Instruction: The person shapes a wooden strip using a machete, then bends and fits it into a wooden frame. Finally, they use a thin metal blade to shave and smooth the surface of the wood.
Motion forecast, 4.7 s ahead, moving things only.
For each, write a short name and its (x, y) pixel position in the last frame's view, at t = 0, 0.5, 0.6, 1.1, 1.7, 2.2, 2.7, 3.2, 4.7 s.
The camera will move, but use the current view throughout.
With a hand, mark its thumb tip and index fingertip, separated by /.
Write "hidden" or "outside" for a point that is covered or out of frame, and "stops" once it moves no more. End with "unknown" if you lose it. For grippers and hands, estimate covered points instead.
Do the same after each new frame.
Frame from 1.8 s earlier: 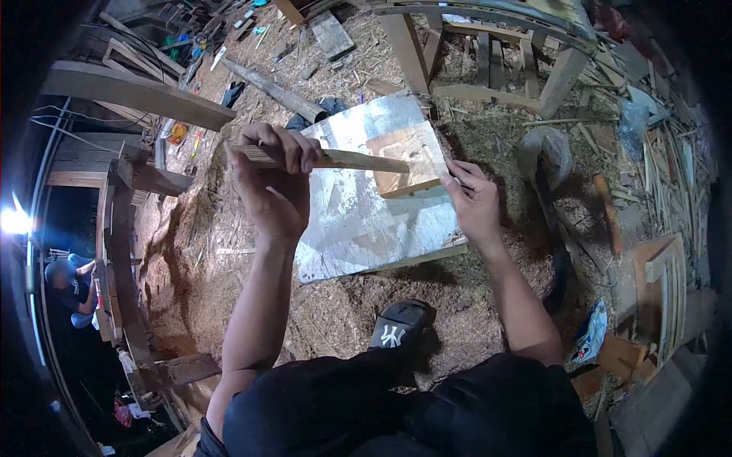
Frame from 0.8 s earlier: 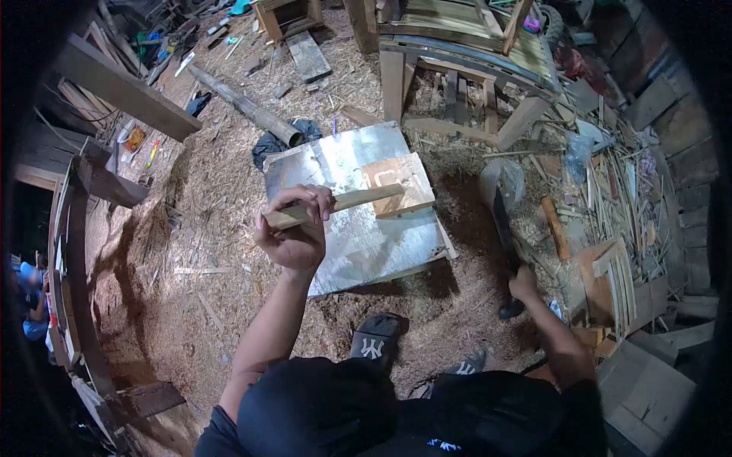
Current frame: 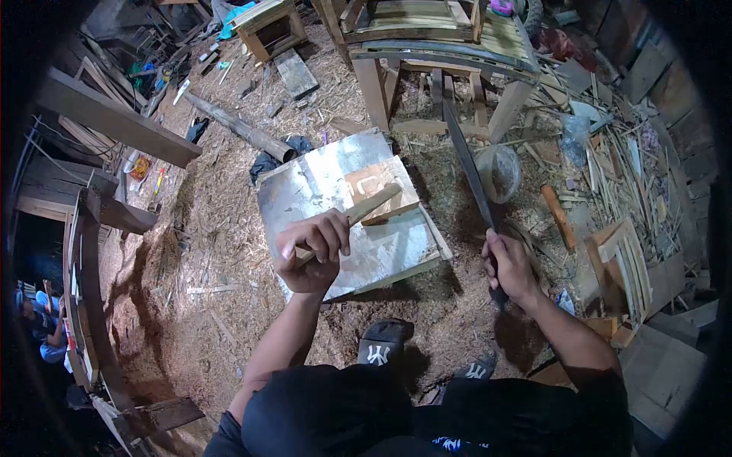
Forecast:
wooden strip: (351, 215) (358, 227) (357, 227) (355, 219) (358, 218) (362, 216) (365, 217) (365, 217) (375, 216)
black-handled machete: (478, 194) (403, 193) (398, 194) (392, 196) (401, 187) (411, 176) (415, 154) (429, 186) (412, 196)
left hand: (286, 247)/(322, 259) (284, 264)/(327, 274) (283, 264)/(326, 274) (270, 250)/(324, 261) (270, 245)/(324, 259) (266, 246)/(327, 256) (269, 249)/(330, 259) (271, 248)/(330, 257) (277, 249)/(347, 252)
right hand: (489, 231)/(486, 253) (431, 223)/(437, 241) (429, 225)/(437, 243) (420, 224)/(432, 243) (425, 208)/(435, 233) (437, 201)/(437, 227) (440, 209)/(439, 233) (442, 221)/(443, 244) (441, 227)/(444, 254)

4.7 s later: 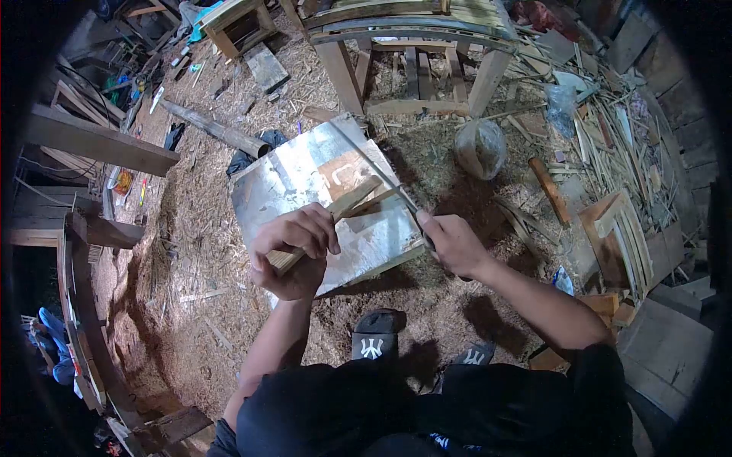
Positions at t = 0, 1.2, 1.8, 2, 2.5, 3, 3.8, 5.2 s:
wooden strip: (336, 210) (329, 211) (329, 211) (334, 213) (334, 211) (341, 208) (349, 205) (351, 203)
black-handled machete: (387, 182) (382, 175) (400, 133) (379, 187) (378, 183) (382, 181) (386, 184) (388, 182)
left hand: (233, 259)/(312, 252) (236, 250)/(291, 260) (238, 246)/(294, 259) (240, 249)/(297, 259) (238, 242)/(297, 255) (248, 243)/(303, 255) (256, 238)/(310, 250) (255, 230)/(312, 246)
right hand: (421, 212)/(428, 240) (409, 200)/(431, 238) (424, 187)/(427, 221) (407, 214)/(427, 249) (409, 212)/(433, 247) (411, 210)/(430, 242) (407, 211)/(427, 242) (419, 205)/(436, 235)

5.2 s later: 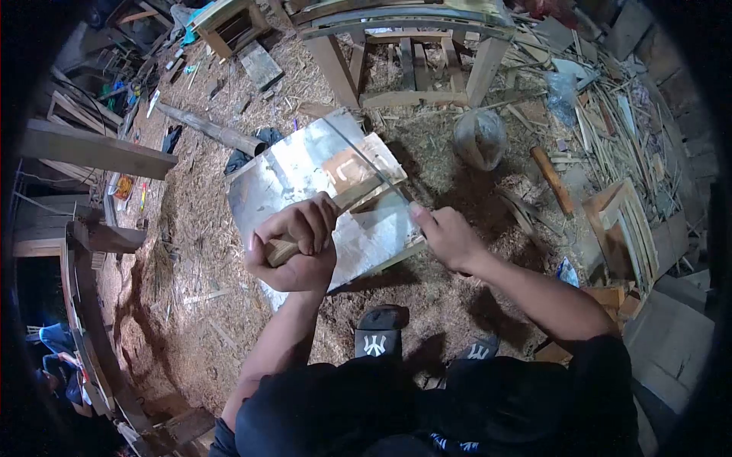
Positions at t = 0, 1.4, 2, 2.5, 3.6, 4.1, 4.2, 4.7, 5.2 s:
wooden strip: (342, 202) (345, 203) (348, 206) (322, 203) (312, 222) stops
black-handled machete: (384, 177) (387, 178) (417, 177) (416, 133) (374, 178) (357, 185) (360, 183) (360, 193) (363, 190)
square wooden block: (363, 169) (363, 169) (363, 169) (368, 168) (348, 179) stops
left hand: (244, 235)/(304, 248) (247, 238)/(306, 251) (257, 248)/(313, 256) (223, 232)/(278, 250) (213, 282)/(280, 280) (216, 279)/(283, 278) (221, 281)/(285, 279) (227, 277)/(289, 277) (230, 278)/(287, 281)
right hand: (416, 199)/(436, 230) (420, 206)/(441, 246) (440, 191)/(449, 233) (403, 166)/(402, 155) (418, 219)/(404, 182) (411, 228)/(386, 194) (413, 223)/(386, 189) (410, 229)/(386, 199) (415, 232)/(389, 199)

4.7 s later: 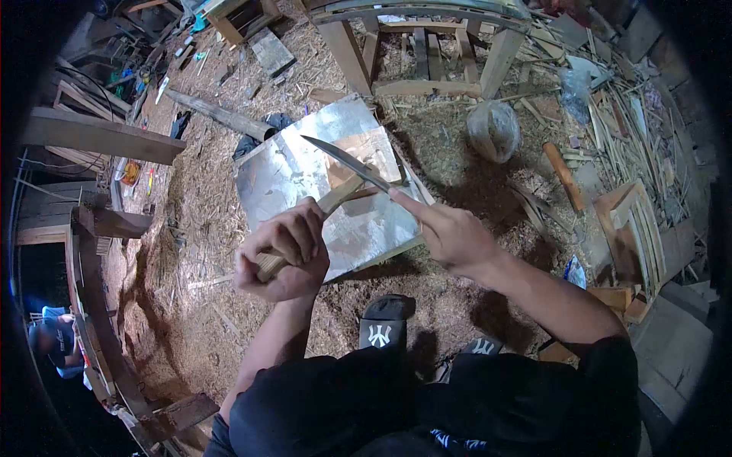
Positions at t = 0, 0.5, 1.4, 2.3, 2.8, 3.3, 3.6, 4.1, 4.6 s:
black-handled machete: (372, 178) (376, 174) (363, 136) (364, 113) (383, 167) (371, 174) (402, 155) (384, 171) (377, 162)
left hand: (232, 258)/(297, 261) (235, 260)/(294, 265) (211, 248)/(280, 245) (228, 255)/(290, 258) (227, 256)/(291, 257) (229, 251)/(291, 256) (229, 248)/(292, 252) stops
right hand: (422, 217)/(398, 185) (427, 219)/(402, 184) (426, 197)/(395, 151) (424, 190)/(403, 136) (424, 210)/(395, 170) (418, 219)/(396, 181) (424, 207)/(398, 161) (429, 214)/(406, 181) (425, 212)/(399, 178)

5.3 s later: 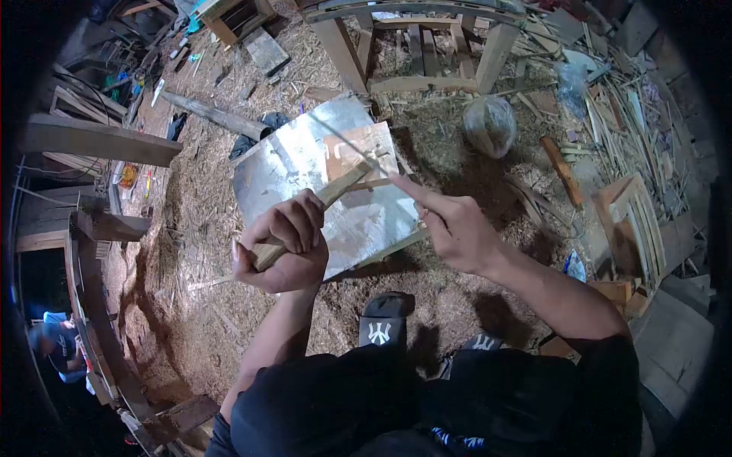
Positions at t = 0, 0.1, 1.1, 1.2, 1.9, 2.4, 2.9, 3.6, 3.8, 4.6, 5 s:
wooden strip: (326, 197) (327, 196) (331, 197) (331, 196) (331, 196) (333, 196) (301, 185) (316, 202) (319, 200) (324, 201) (328, 202)
black-handled machete: (373, 163) (376, 148) (381, 139) (383, 140) (390, 145) (398, 136) (415, 179) (386, 176) (390, 152) (381, 175) (381, 167)
left hand: (230, 245)/(293, 249) (230, 244)/(293, 247) (235, 248)/(296, 251) (234, 247)/(297, 249) (232, 244)/(296, 248) (234, 246)/(298, 250) (210, 202)/(241, 212) (201, 256)/(275, 249) (205, 253)/(279, 251) (212, 255)/(286, 250) (217, 250)/(289, 249)
right hand: (429, 210)/(399, 174) (425, 202)/(400, 161) (434, 192)/(408, 146) (439, 204)/(418, 160) (438, 195)/(417, 151) (445, 209)/(431, 161) (443, 195)/(425, 169) (432, 216)/(408, 178) (437, 207)/(419, 163) (431, 220)/(408, 189) (436, 220)/(410, 182)

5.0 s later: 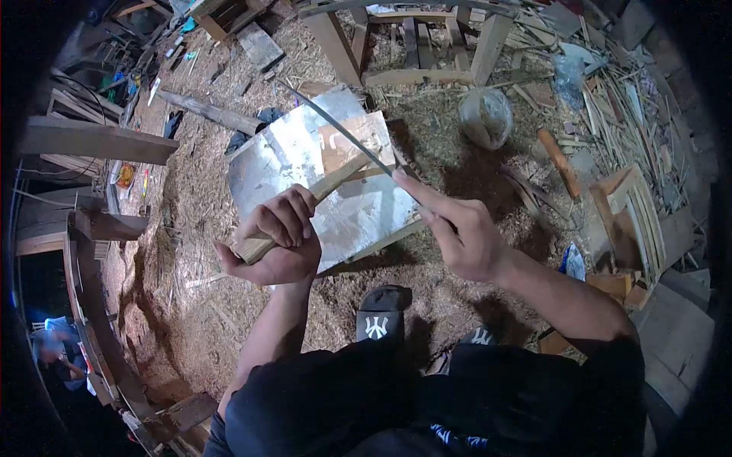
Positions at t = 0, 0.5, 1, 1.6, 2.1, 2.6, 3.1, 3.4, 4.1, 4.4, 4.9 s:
black-handled machete: (372, 157) (387, 150) (390, 165) (376, 170) (392, 165) (370, 156) (373, 161) (378, 151) (375, 154) (377, 152) (390, 157)
left hand: (208, 242)/(280, 240) (209, 245)/(282, 241) (206, 232)/(269, 239) (212, 241)/(276, 241) (218, 246)/(284, 246) (222, 244)/(285, 247) (222, 242)/(286, 244) (224, 243)/(285, 246) (225, 238)/(284, 243) (226, 237)/(285, 242) (218, 231)/(279, 234)
right hand: (429, 210)/(401, 171) (435, 198)/(411, 161) (426, 197)/(402, 166) (435, 210)/(413, 172) (440, 205)/(415, 171) (420, 210)/(394, 174) (419, 210)/(399, 180) (424, 197)/(403, 155) (422, 198)/(398, 163) (424, 197)/(403, 158) (431, 194)/(412, 170)

